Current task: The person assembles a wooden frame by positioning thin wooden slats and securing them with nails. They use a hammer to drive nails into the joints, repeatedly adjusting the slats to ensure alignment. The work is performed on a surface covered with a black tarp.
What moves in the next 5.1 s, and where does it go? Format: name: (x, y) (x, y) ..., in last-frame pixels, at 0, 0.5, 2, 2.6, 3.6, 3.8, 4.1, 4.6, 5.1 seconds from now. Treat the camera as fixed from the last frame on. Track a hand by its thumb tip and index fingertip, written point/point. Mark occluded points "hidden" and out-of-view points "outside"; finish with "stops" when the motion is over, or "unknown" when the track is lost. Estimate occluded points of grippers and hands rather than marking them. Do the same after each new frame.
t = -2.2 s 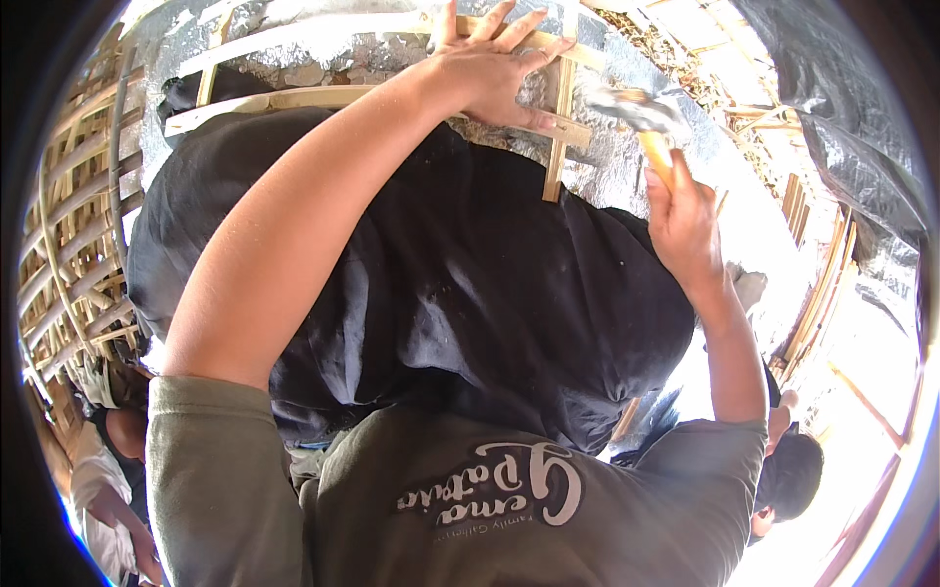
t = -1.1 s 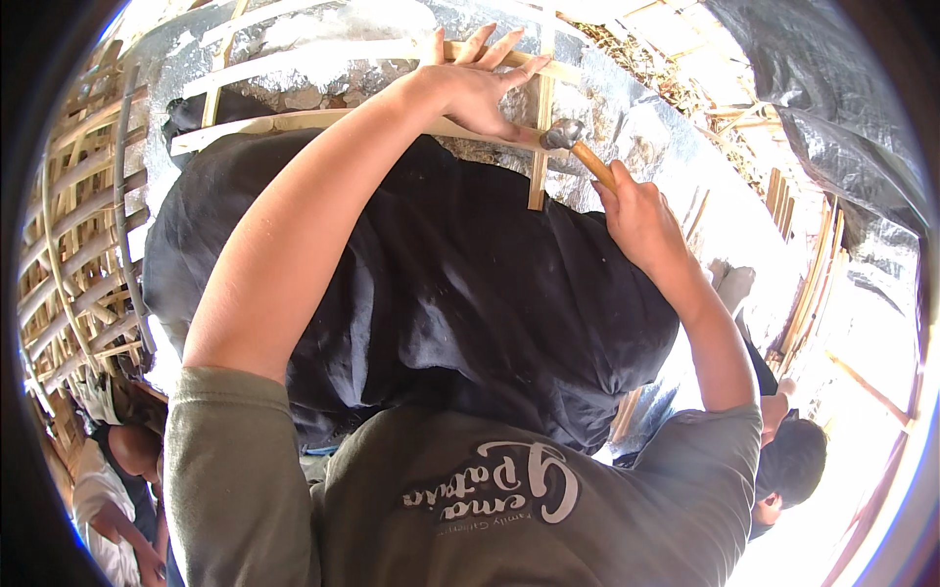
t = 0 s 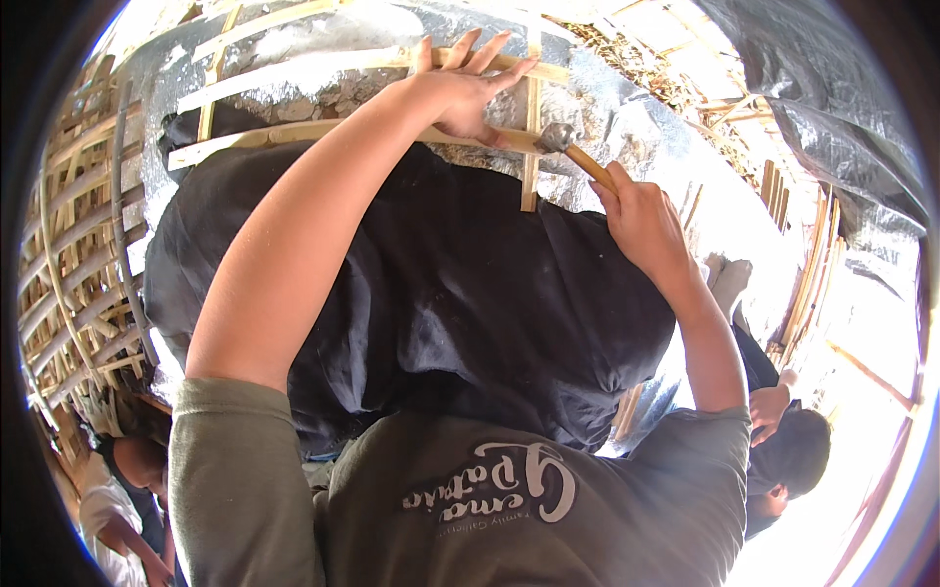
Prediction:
claw hammer with wooden handle: (592, 167) (666, 119) (608, 105) (586, 107) (567, 106) (568, 106) (569, 106) (573, 112) (577, 113)
wooden slat frame: (355, 55) (364, 53) (362, 57) (363, 54) (399, 45) (400, 45) (390, 44) (382, 48) (372, 49)
right hand: (599, 186)/(610, 182) (661, 107)/(631, 103) (558, 131)/(605, 112) (529, 135)/(587, 111) (515, 129)/(570, 113) (516, 129)/(572, 113) (518, 130)/(576, 115) (523, 130)/(580, 123) (526, 132)/(580, 128)

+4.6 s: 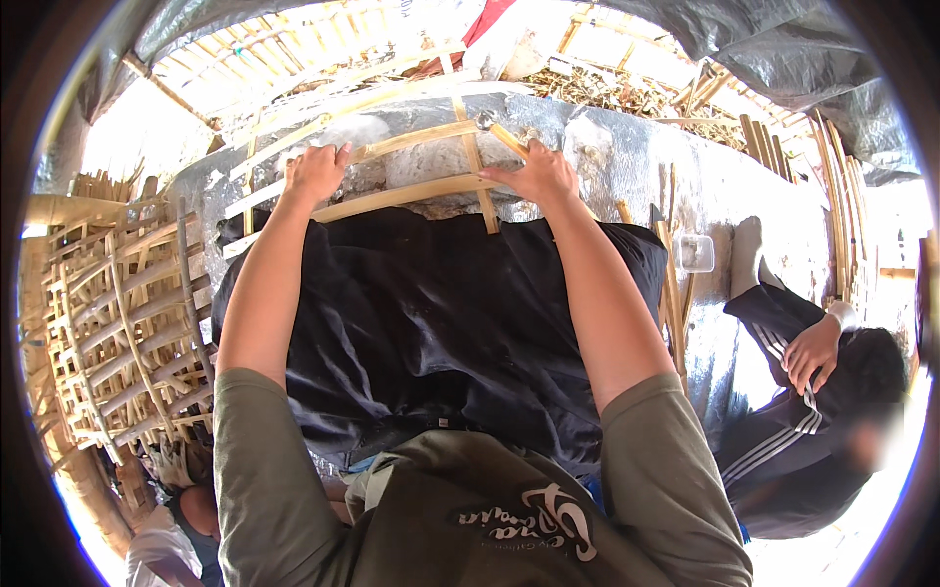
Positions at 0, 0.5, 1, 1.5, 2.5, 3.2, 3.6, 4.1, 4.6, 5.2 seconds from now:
claw hammer with wooden handle: (517, 148) (522, 148) (521, 146) (521, 147) (521, 148) (516, 149) (587, 126) (564, 202) (548, 207) (552, 207)
left hand: (349, 144)/(330, 164) (349, 143)/(334, 162) (380, 167)/(359, 186) (394, 194)/(358, 212) (395, 201)/(349, 219) (410, 194)/(366, 209) stops
right hand: (479, 177)/(531, 156) (484, 178)/(534, 160) (486, 177)/(534, 160) (485, 177)/(534, 159) (484, 176)/(532, 162) (479, 173)/(527, 157) (573, 137)/(582, 127) (561, 217)/(570, 206) (555, 209)/(568, 207) (549, 212)/(554, 209)

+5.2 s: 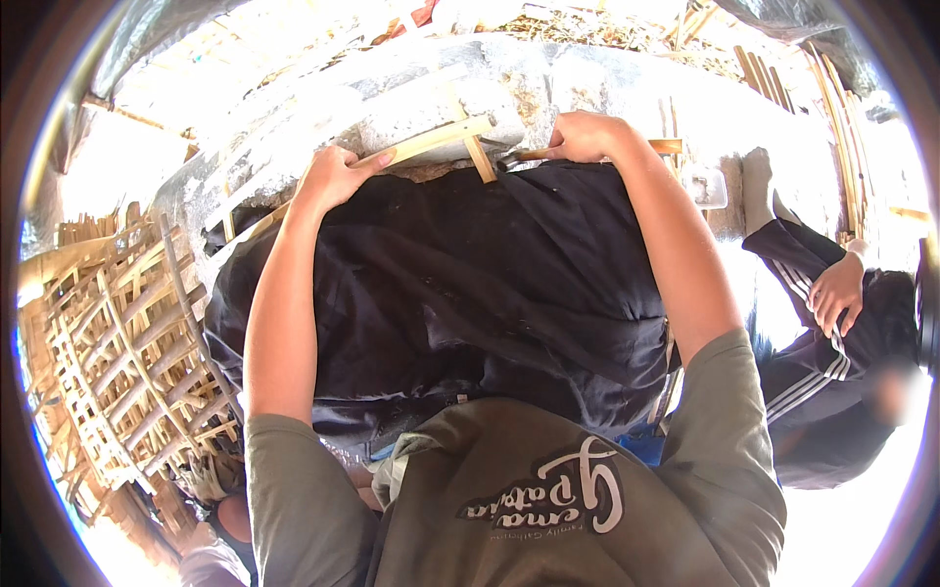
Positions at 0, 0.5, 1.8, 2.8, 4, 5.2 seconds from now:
wooden slat frame: (332, 123) (329, 127) (325, 106) (309, 117) (300, 118) (349, 137)
left hand: (392, 158)/(347, 189) (389, 158)/(346, 186) (377, 144)/(337, 176) (379, 136)/(351, 161) (379, 136)/(347, 150) (392, 182)/(346, 202)

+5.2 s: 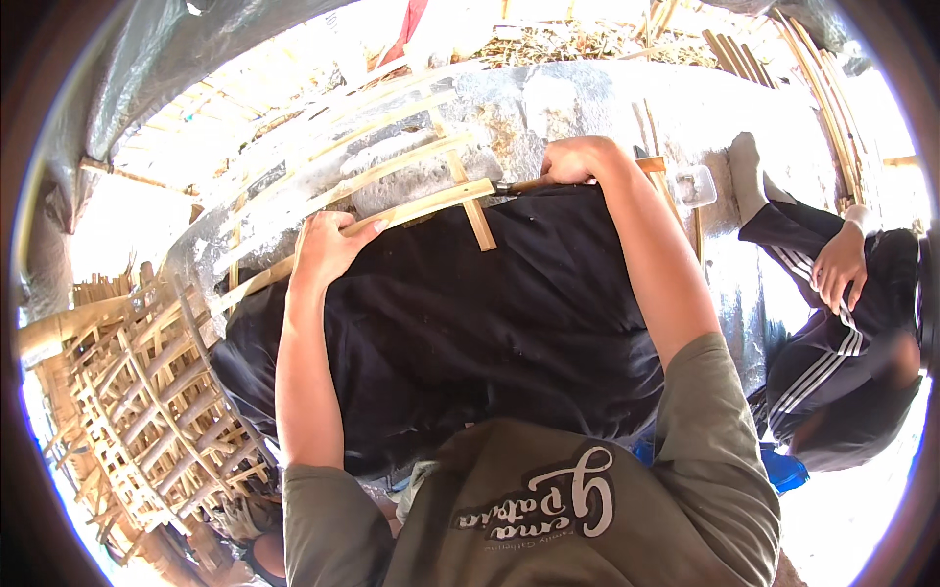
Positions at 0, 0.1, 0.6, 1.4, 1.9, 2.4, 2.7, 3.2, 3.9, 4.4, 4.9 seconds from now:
claw hammer with wooden handle: (540, 182) (538, 182) (567, 118) (480, 100) (480, 102) (477, 103) (481, 108) (475, 107) (470, 112) (475, 104) (477, 112)
wooden slat frame: (338, 188) (338, 187) (341, 180) (339, 188) (335, 189) (337, 186) (343, 181) (343, 177) (344, 185) (348, 182) (357, 178)
left hand: (384, 225)/(345, 248) (381, 225)/(344, 247) (389, 221)/(350, 242) (399, 225)/(360, 245) (399, 221)/(370, 232) (342, 172)/(324, 198) (345, 170)/(325, 193) (347, 169)/(330, 190) (421, 111)/(392, 121) (418, 97)/(387, 114) (410, 107)/(382, 107)
right hand: (542, 185)/(547, 180) (540, 184)/(547, 177) (560, 123)/(573, 123) (448, 135)/(484, 104) (447, 139)/(485, 91) (444, 135)/(483, 96) (444, 137)/(482, 96) (441, 136)/(479, 103) (443, 141)/(477, 125) (442, 138)/(480, 112) (441, 140)/(486, 123)

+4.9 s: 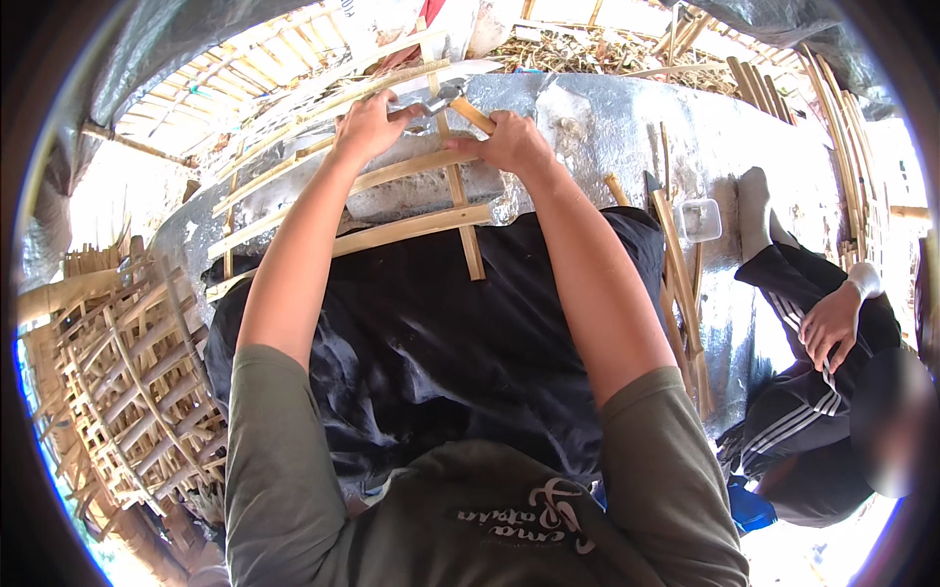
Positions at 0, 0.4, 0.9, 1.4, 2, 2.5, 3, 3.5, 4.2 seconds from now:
wooden slat frame: (352, 181) (339, 184) (328, 177) (320, 180) (326, 188) (327, 191) (348, 182) (338, 183) (323, 181)
left hand: (414, 111)/(386, 107) (345, 162)/(318, 186) (352, 171)/(323, 193) (348, 168)/(317, 188) (329, 170)/(306, 169) (219, 200)/(211, 219) (238, 181)/(235, 203) (216, 183)/(219, 209) (198, 187)/(209, 212)
right hand: (443, 150)/(492, 135) (441, 148)/(491, 133) (447, 148)/(499, 126) (447, 145)/(498, 122) (447, 145)/(500, 125) (455, 145)/(505, 127) (456, 145)/(509, 128) (452, 148)/(502, 125) (440, 138)/(494, 113)

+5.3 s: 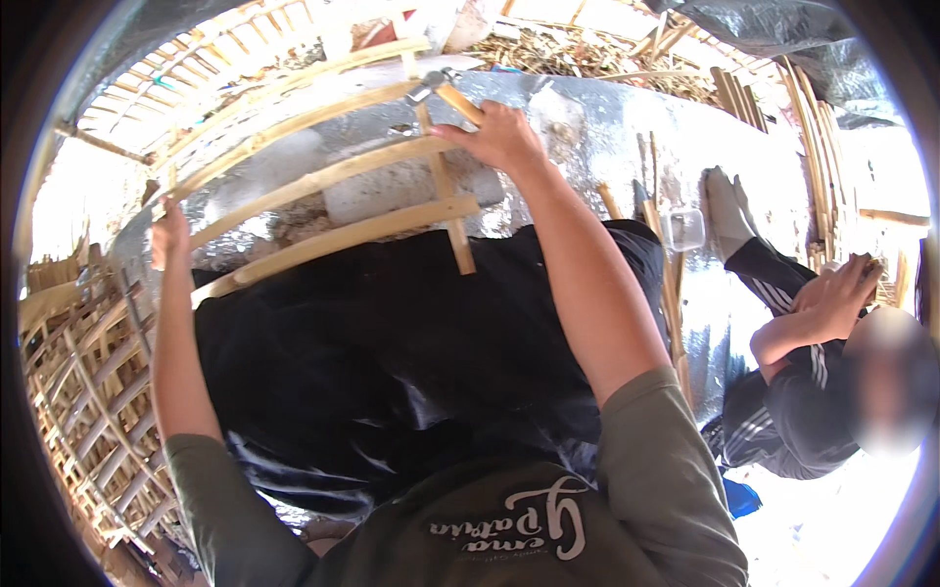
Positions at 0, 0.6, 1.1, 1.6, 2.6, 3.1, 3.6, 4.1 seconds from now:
wooden slat frame: (305, 179) (310, 179) (308, 179) (304, 182) (292, 186) (293, 169) (291, 172) (282, 179)
left hand: (165, 191)/(171, 227) (166, 192)/(173, 224) (173, 191)/(178, 221) (168, 189)/(183, 223) (169, 195)/(155, 211) (357, 152)/(313, 149) (355, 169)/(296, 199) (366, 169)/(300, 193)
right hand: (429, 135)/(485, 117) (427, 137)/(484, 122) (428, 134)/(484, 125) (430, 138)/(487, 122) (423, 147)/(484, 130) stops

